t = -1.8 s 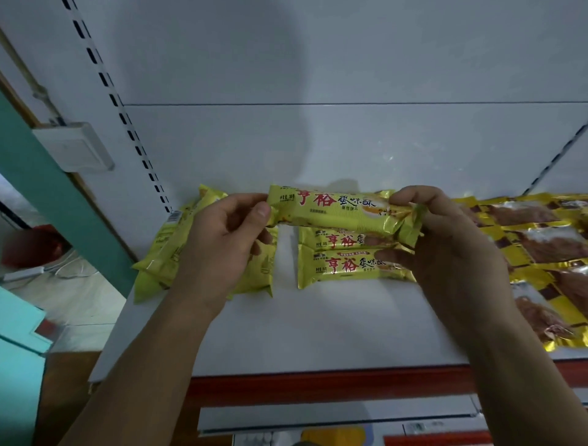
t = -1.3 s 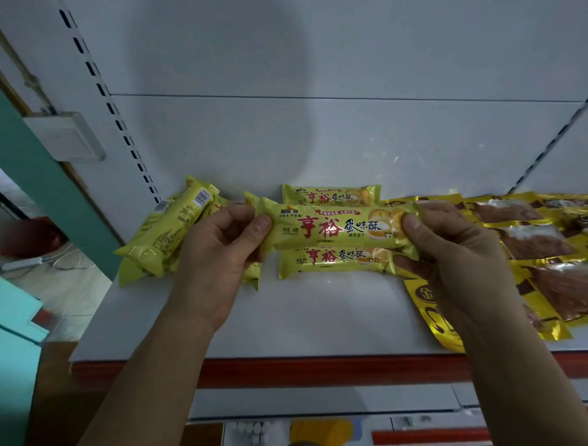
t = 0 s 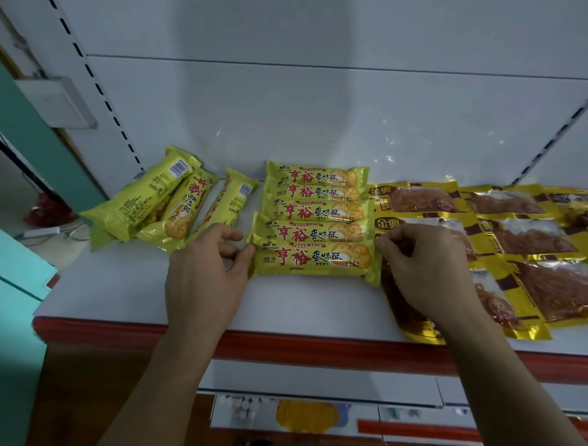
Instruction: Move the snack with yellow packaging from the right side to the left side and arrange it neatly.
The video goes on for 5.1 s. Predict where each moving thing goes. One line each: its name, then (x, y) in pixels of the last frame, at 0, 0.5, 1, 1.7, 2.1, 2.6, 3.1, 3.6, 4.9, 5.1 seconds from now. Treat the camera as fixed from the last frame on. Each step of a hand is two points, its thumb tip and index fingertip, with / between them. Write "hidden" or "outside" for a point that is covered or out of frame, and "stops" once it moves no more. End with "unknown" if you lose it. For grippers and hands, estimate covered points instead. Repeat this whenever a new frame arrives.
yellow biscuit pack: (223, 210) (223, 210) (204, 199) (194, 154) (204, 168) (235, 162) (206, 141) (253, 162) (223, 160) (206, 174)
yellow biscuit pack: (144, 195) (144, 195) (144, 195) (144, 195) (144, 195) (144, 195) (155, 179) (166, 164) (149, 201) (152, 206)
yellow biscuit pack: (183, 210) (183, 210) (183, 210) (183, 210) (183, 210) (183, 210) (183, 210) (186, 214) (152, 253) (154, 255)
left hand: (254, 240)/(243, 234) (255, 246)/(241, 254) (221, 221)/(208, 220) (191, 181)/(205, 166) (174, 158)/(204, 162) (193, 205)/(202, 184) (143, 139)/(149, 138) (189, 171)/(161, 151) (155, 256)/(145, 194) (159, 259)/(151, 191)
right hand: (383, 237)/(378, 246) (376, 243)/(381, 239) (348, 221)/(349, 213) (227, 171)/(231, 159) (232, 178)/(238, 157) (299, 141)/(302, 138) (300, 139)/(300, 158) (304, 150)/(295, 164) (259, 144)/(260, 151) (249, 166)/(249, 146)

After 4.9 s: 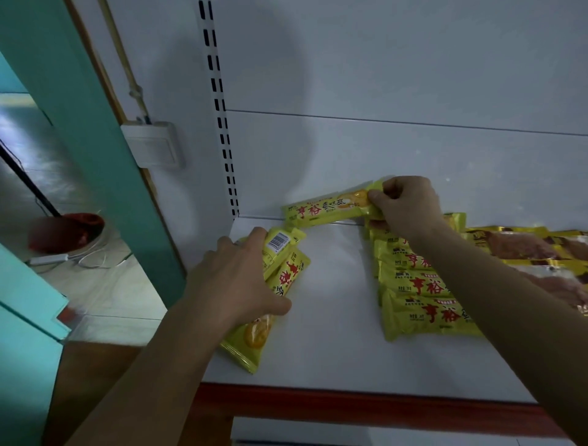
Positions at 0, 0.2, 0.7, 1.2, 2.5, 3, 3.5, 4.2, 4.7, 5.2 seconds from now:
yellow biscuit pack: (335, 207) (312, 220) stops
yellow biscuit pack: (273, 250) (277, 255) (293, 271) (310, 299) (312, 204) (304, 225) (305, 234) (310, 233) stops
yellow biscuit pack: (271, 303) (276, 306) (288, 312) (295, 338) stops
left hand: (290, 309)/(266, 242) (296, 313)/(272, 239) (308, 337)/(309, 243) (301, 369)/(337, 267) (251, 185)/(255, 191) (257, 206)/(259, 212) (261, 214)/(261, 218) (269, 215)/(269, 222) (268, 219)/(265, 233) (255, 207)/(251, 211)
right hand: (372, 192)/(376, 199) (358, 212)/(357, 193) (320, 235)/(317, 237) (338, 316)/(337, 271) (378, 196)/(373, 212) (356, 223)/(356, 221) (355, 229)/(353, 227) (366, 222)/(362, 218) (370, 222)/(362, 216) (360, 217)/(355, 214)

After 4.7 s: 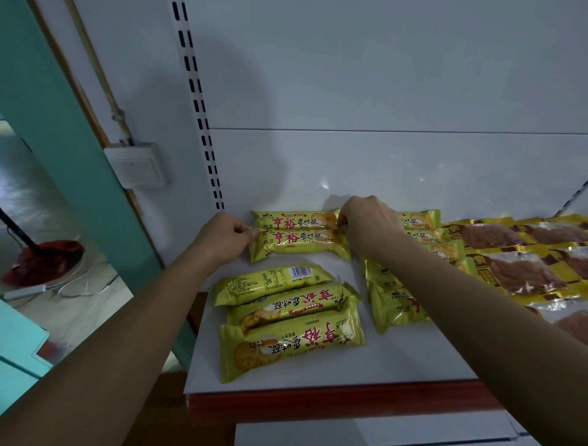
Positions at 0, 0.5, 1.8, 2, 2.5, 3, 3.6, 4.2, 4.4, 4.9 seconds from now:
yellow biscuit pack: (272, 283) (272, 283) (293, 233) (302, 216) (302, 233) (297, 258) (302, 260) (303, 265) stops
yellow biscuit pack: (291, 304) (291, 304) (291, 304) (291, 304) (291, 304) (291, 304) (291, 304) (294, 305) (292, 304) (287, 263)
left hand: (256, 229)/(255, 243) (243, 218)/(240, 222) (232, 212)/(234, 212) (237, 206)/(239, 200) (248, 219)/(244, 216) (246, 247)/(243, 242) (252, 247)/(248, 242) (244, 305)/(248, 301) (223, 304)/(240, 298) (224, 256)/(235, 259)
right hand: (353, 224)/(346, 220) (343, 220)/(339, 218) (348, 210)/(333, 220) (359, 193)/(349, 199) (352, 215)/(359, 224) (339, 242)/(341, 236) (352, 239)/(346, 236) (358, 294)/(328, 280) (371, 304)/(327, 280) (349, 251)/(340, 238)

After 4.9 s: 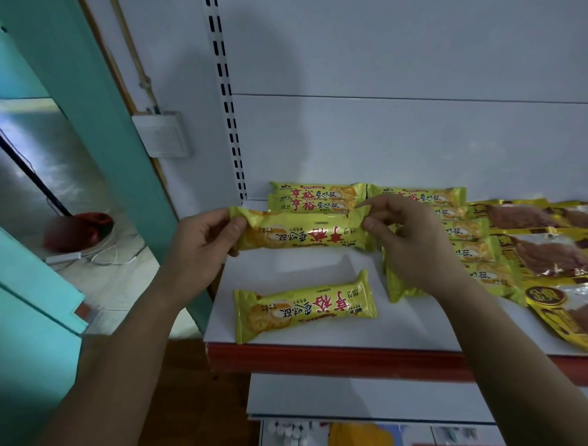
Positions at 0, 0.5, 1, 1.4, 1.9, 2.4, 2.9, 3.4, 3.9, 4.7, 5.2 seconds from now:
yellow biscuit pack: (303, 230) (320, 190) (335, 177) (317, 182) (321, 223) (318, 248) (321, 251) (324, 247) stops
yellow biscuit pack: (304, 307) (304, 307) (304, 307) (304, 307) (304, 307) (304, 307) (304, 307) (304, 307) (305, 261) (326, 245) (307, 257)
left hand: (243, 218)/(254, 222) (273, 154)/(290, 163) (277, 203)/(281, 199) (252, 183)/(257, 184) (259, 216)/(263, 222) (265, 238)/(263, 245) (272, 240)/(268, 250) (269, 313)/(259, 287) (282, 249)/(261, 207) (248, 243)/(261, 249) (233, 236)/(250, 243)
right hand: (366, 221)/(358, 207) (323, 203)/(330, 159) (398, 155)/(386, 166) (384, 170)/(378, 181) (386, 199)/(385, 215) (377, 230)/(375, 229) (381, 238)/(374, 229) (382, 296)/(356, 268) (311, 280)/(306, 227) (401, 222)/(398, 232) (390, 234)/(383, 225)

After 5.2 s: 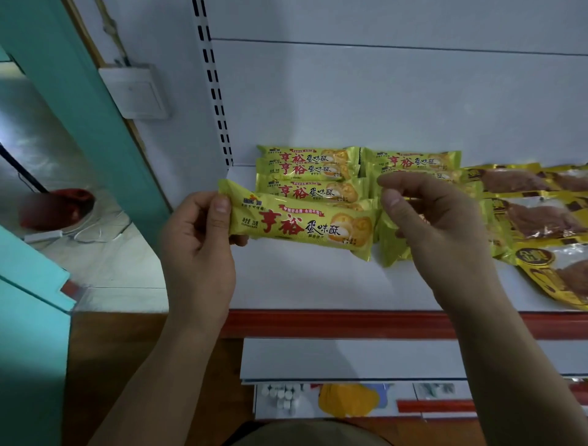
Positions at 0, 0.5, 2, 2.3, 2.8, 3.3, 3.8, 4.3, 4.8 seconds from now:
yellow biscuit pack: (298, 221) (312, 216) (312, 243) (313, 241) (313, 241) (320, 241) stops
left hand: (217, 196)/(237, 203) (231, 204)/(241, 214) (253, 225)/(250, 241) (254, 229)/(250, 231) (258, 231)/(251, 224) (255, 170)/(279, 200) (274, 166)/(305, 180) (265, 141)/(290, 177) (320, 186)/(288, 156)
right hand: (386, 193)/(379, 183) (386, 193)/(385, 199) (375, 230)/(384, 223) (420, 239)/(419, 233) (417, 247)/(413, 234) (422, 249)/(417, 239) (422, 251)/(414, 246) (422, 251)/(415, 246) (431, 247)/(426, 231)

